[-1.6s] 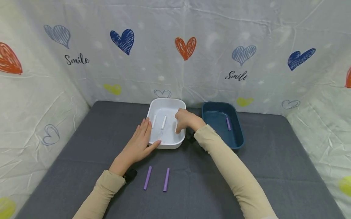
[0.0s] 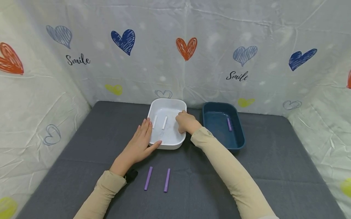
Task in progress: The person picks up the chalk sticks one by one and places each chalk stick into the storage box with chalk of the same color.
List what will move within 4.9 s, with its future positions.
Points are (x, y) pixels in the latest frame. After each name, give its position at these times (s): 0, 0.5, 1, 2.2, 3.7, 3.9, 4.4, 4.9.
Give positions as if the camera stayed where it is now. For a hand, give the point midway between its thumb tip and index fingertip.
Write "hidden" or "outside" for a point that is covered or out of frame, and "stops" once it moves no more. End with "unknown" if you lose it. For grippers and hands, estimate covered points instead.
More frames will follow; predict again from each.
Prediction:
right hand: (170, 125) (168, 125) (166, 119) (183, 112) (225, 137) (223, 139) stops

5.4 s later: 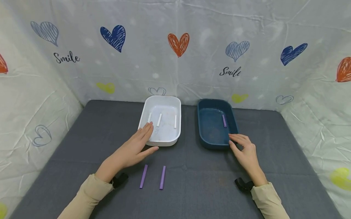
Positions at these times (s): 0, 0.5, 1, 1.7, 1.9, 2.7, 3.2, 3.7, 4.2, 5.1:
purple chalk stick: (162, 178) (162, 178) (162, 178) (163, 178) (164, 178) (174, 173) (178, 167) (180, 163) (184, 158) (196, 146)
left hand: (146, 136) (156, 151) (157, 165) (157, 175) (158, 175) (168, 171) (171, 165) (173, 160) (178, 156) (190, 145)

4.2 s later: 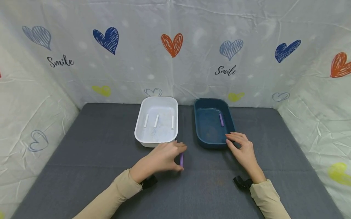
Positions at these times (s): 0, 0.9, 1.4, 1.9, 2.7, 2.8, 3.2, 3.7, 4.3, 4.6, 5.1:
purple chalk stick: (182, 159) (193, 147) (198, 139) (204, 131) (213, 124) (215, 124) (215, 121) (213, 116) (218, 114) (217, 116) (212, 120)
left hand: (175, 157) (187, 145) (191, 139) (196, 131) (203, 125) (205, 125) (204, 124) (203, 120) (207, 117) (207, 119) (204, 121)

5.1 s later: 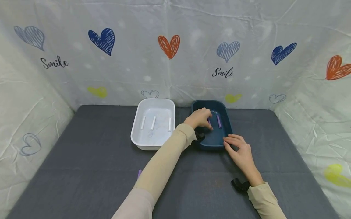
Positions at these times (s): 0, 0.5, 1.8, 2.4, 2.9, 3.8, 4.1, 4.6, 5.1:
left hand: (201, 122) (201, 123) (203, 120) (204, 117) (203, 118) (191, 137) (185, 146) (169, 160) (152, 167)

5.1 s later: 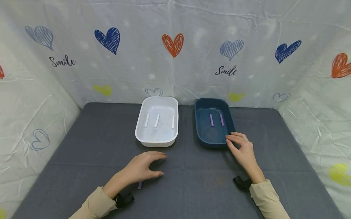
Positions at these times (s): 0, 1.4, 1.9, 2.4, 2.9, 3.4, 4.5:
purple chalk stick: (140, 185) (142, 178) (142, 177) (146, 174) (150, 170) (157, 168) (173, 163)
left hand: (155, 163) (135, 175) (135, 173) (138, 171) (143, 167) (149, 164) (164, 160)

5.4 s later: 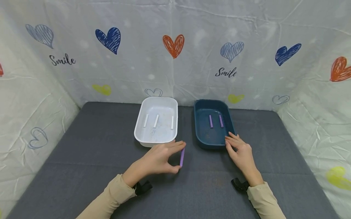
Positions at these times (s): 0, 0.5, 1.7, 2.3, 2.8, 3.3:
purple chalk stick: (182, 157) (187, 151) (198, 130) (201, 120) (204, 117) (206, 114)
left hand: (173, 155) (178, 149) (189, 128) (192, 119) (195, 116) (196, 115)

